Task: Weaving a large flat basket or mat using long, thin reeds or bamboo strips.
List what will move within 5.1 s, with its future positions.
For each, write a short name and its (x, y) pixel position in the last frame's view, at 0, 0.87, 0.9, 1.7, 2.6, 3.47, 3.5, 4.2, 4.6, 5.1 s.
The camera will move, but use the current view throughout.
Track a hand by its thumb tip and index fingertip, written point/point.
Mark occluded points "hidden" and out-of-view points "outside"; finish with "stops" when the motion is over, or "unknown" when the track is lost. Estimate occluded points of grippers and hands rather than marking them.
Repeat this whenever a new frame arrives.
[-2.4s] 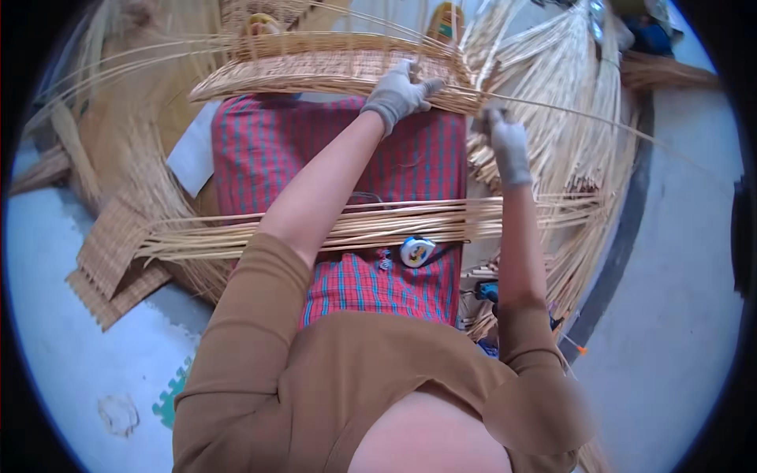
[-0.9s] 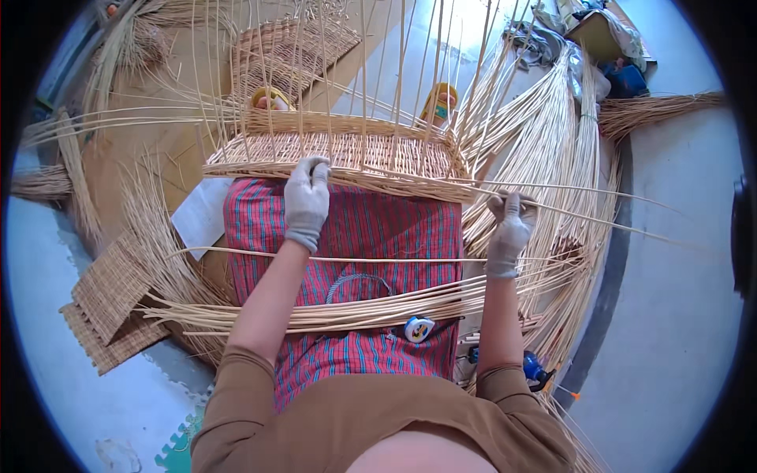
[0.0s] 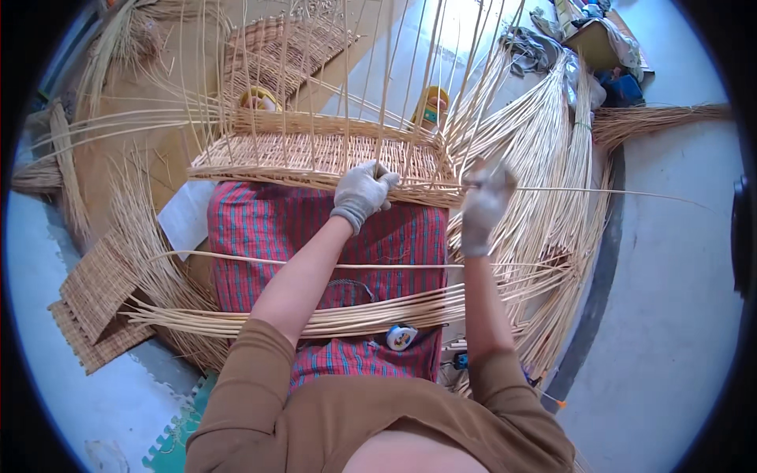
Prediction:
woven wicker basket with upright stakes: (325, 156) (327, 155) (325, 155) (335, 119) (335, 120) (338, 146) (342, 145) (338, 155) stops
white and blue tape measure: (400, 337) (400, 337) (400, 337) (400, 337) (400, 337) (398, 339) (399, 336) (395, 273) (377, 257) (501, 168)
long thin reed: (461, 186) (459, 176) (457, 174) (505, 178) stops
left hand: (396, 175)/(387, 183) (439, 179)/(433, 186) (437, 176)/(431, 185) (390, 130)/(386, 92) (362, 129)/(365, 85) (354, 194)/(353, 158) (359, 200)/(358, 162) (364, 267)/(388, 261) (361, 248)/(356, 243) (205, 118)/(210, 110)
right hand: (483, 176)/(490, 166) (481, 129)/(484, 123) (475, 121)/(477, 115) (403, 134)/(435, 102) (398, 134)/(427, 113) (386, 344)/(394, 327) (388, 337)/(398, 320) (386, 295)/(389, 265) (359, 268)/(366, 224) (492, 167)/(498, 169)

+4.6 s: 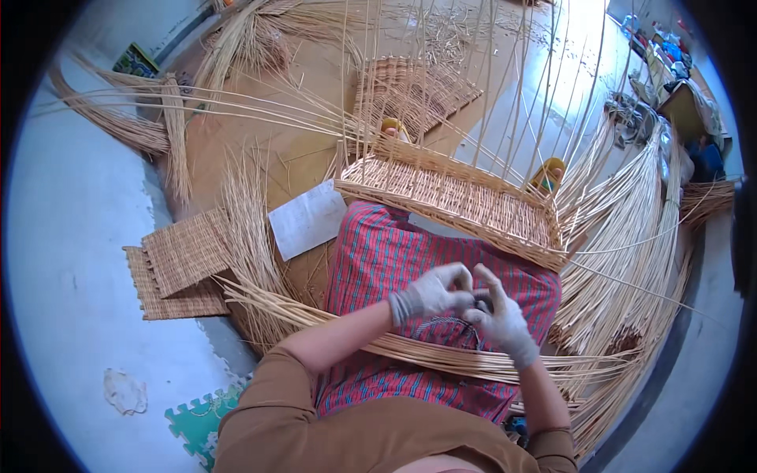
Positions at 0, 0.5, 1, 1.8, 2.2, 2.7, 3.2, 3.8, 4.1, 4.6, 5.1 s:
woven wicker basket with upright stakes: (452, 199) (452, 199) (452, 199) (452, 199) (452, 199) (452, 199) (464, 211) (449, 204) (457, 206) (451, 205) (445, 206)
white and blue tape measure: (480, 306) (599, 242) (590, 241) (586, 238) (588, 239) (480, 337) (501, 365) stops
long thin reed: (603, 250) (603, 250) (603, 250) (603, 250) (603, 250) (603, 250) (596, 267) (533, 228) (531, 238) (466, 164) (274, 136)
left hand: (471, 295)/(468, 289) (342, 140)/(348, 134) (322, 145)/(327, 141) (312, 143)/(316, 139) (312, 144)/(316, 139) (486, 212)/(515, 202) (558, 270)/(577, 237) (548, 259)/(550, 243) (496, 193)/(502, 198) (480, 136)/(479, 119) (352, 168)/(338, 182)
right hand: (466, 312)/(480, 274) (591, 241)/(595, 244) (586, 241)/(584, 233) (585, 239)/(578, 226) (587, 241)/(581, 228) (477, 340)/(471, 325) (591, 269)/(598, 260) (538, 257)/(530, 247) (544, 250)/(560, 242) (558, 236)/(568, 239) (588, 215)/(590, 231)

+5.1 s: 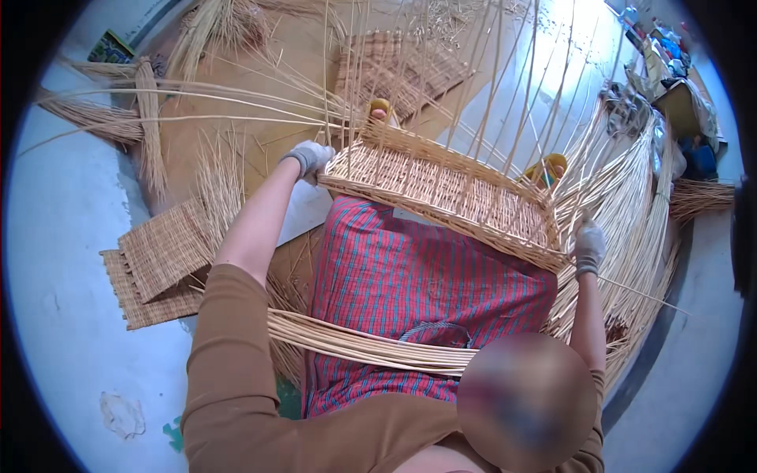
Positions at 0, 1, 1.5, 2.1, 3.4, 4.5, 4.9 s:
woven wicker basket with upright stakes: (442, 195) (448, 191) (454, 200) (447, 207) (457, 198) (472, 206) (454, 202)
long thin reed: hidden hidden hidden (356, 366) (557, 247) (569, 262) (550, 219)
left hand: (345, 153)/(329, 166) (315, 170)/(313, 161) (336, 150)/(330, 162) (307, 295)/(308, 278) (476, 219)/(479, 202) (519, 226)/(516, 217) (525, 229)/(517, 240)
right hand: (588, 215)/(588, 229) (591, 214)/(587, 218) (585, 226)/(598, 223) (507, 336)/(512, 321) (556, 242)/(556, 243) (584, 268)/(587, 269) (558, 206)/(572, 184)

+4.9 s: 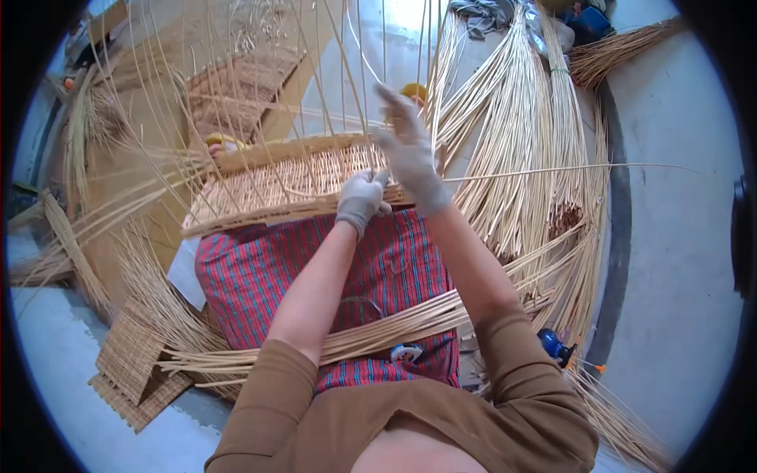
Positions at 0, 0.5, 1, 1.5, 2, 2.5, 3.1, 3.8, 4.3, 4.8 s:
woven wicker basket with upright stakes: (307, 183) (321, 184) (294, 197) (286, 188) (281, 183) (292, 183) (296, 184) (306, 182) (316, 180) (323, 178)
long thin reed: (390, 148) (476, 176) hidden hidden hidden hidden hidden hidden hidden hidden
long thin reed: hidden hidden (294, 268) (375, 209) (362, 192) (287, 137) (414, 193) (351, 60) (456, 182) (456, 128)
left hand: (388, 170)/(388, 185) (361, 237)/(360, 208) (239, 271)/(240, 268) (249, 190)/(250, 187) (325, 174)/(295, 158) (321, 180)/(323, 187) (330, 175)/(313, 194) (364, 170)/(364, 188) (368, 148)/(348, 146) (426, 172)/(424, 179)
right hand: (396, 130)/(399, 101) (418, 190)/(413, 158) (439, 232)/(443, 224) (436, 182)/(442, 180) (398, 175)/(400, 175) (311, 117)/(301, 73) (409, 183)/(408, 178) (355, 111)/(360, 69) (445, 164)/(446, 159) (453, 115)/(469, 103)

